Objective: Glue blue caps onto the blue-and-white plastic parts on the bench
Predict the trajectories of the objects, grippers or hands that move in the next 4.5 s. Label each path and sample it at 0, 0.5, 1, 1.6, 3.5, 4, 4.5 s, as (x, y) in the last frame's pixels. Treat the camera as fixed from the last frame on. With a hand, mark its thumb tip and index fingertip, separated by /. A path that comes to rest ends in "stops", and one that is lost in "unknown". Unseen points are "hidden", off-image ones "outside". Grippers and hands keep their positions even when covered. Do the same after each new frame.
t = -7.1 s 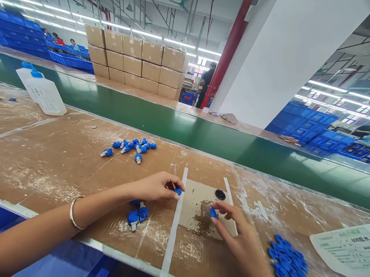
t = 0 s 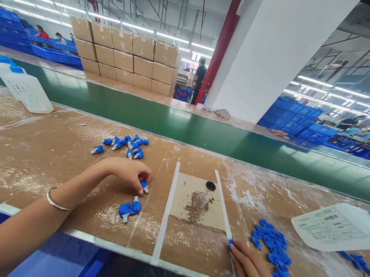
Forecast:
blue-and-white plastic part: (145, 186) (145, 187) (155, 183) (171, 194) (137, 159) stops
blue-and-white plastic part: (135, 206) (135, 206) (135, 206) (135, 206) (133, 208) (152, 192) (157, 191)
blue plastic cap: hidden hidden (226, 228) (199, 205) hidden hidden hidden
left hand: (141, 193)/(144, 186) (144, 196)/(150, 185) (151, 189)/(161, 188) (175, 200)/(182, 190) (130, 218)/(142, 203) (153, 202)/(158, 195) (161, 200)/(162, 196)

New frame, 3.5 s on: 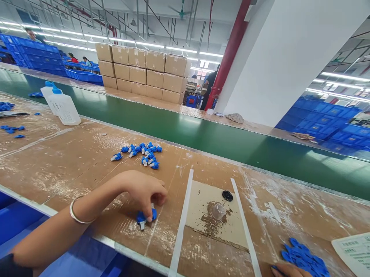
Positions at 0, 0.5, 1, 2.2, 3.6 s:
blue-and-white plastic part: (153, 213) (170, 198) (174, 197) (194, 220) (191, 205)
blue plastic cap: hidden hidden (247, 235) (203, 218) (223, 208)
left hand: (149, 223)/(159, 209) (169, 208)/(174, 201) (177, 206)/(178, 203) (196, 219)/(204, 202) (197, 206)/(197, 201)

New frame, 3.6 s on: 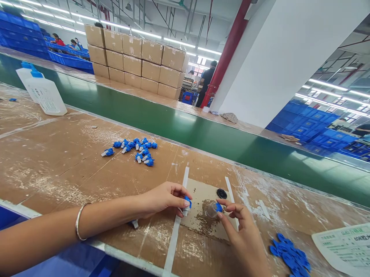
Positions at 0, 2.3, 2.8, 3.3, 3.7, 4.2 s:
blue-and-white plastic part: (187, 205) hidden (156, 167) stops
blue-and-white plastic part: (134, 223) (134, 223) (136, 222) (169, 210) (193, 195) (200, 200)
blue plastic cap: hidden hidden hidden (265, 249) (217, 206) (216, 206)
left hand: (194, 206)/(193, 201) (160, 181)/(167, 177) (141, 225)/(142, 216) (165, 208)/(169, 211) (197, 194)/(194, 189) (200, 199)/(197, 194)

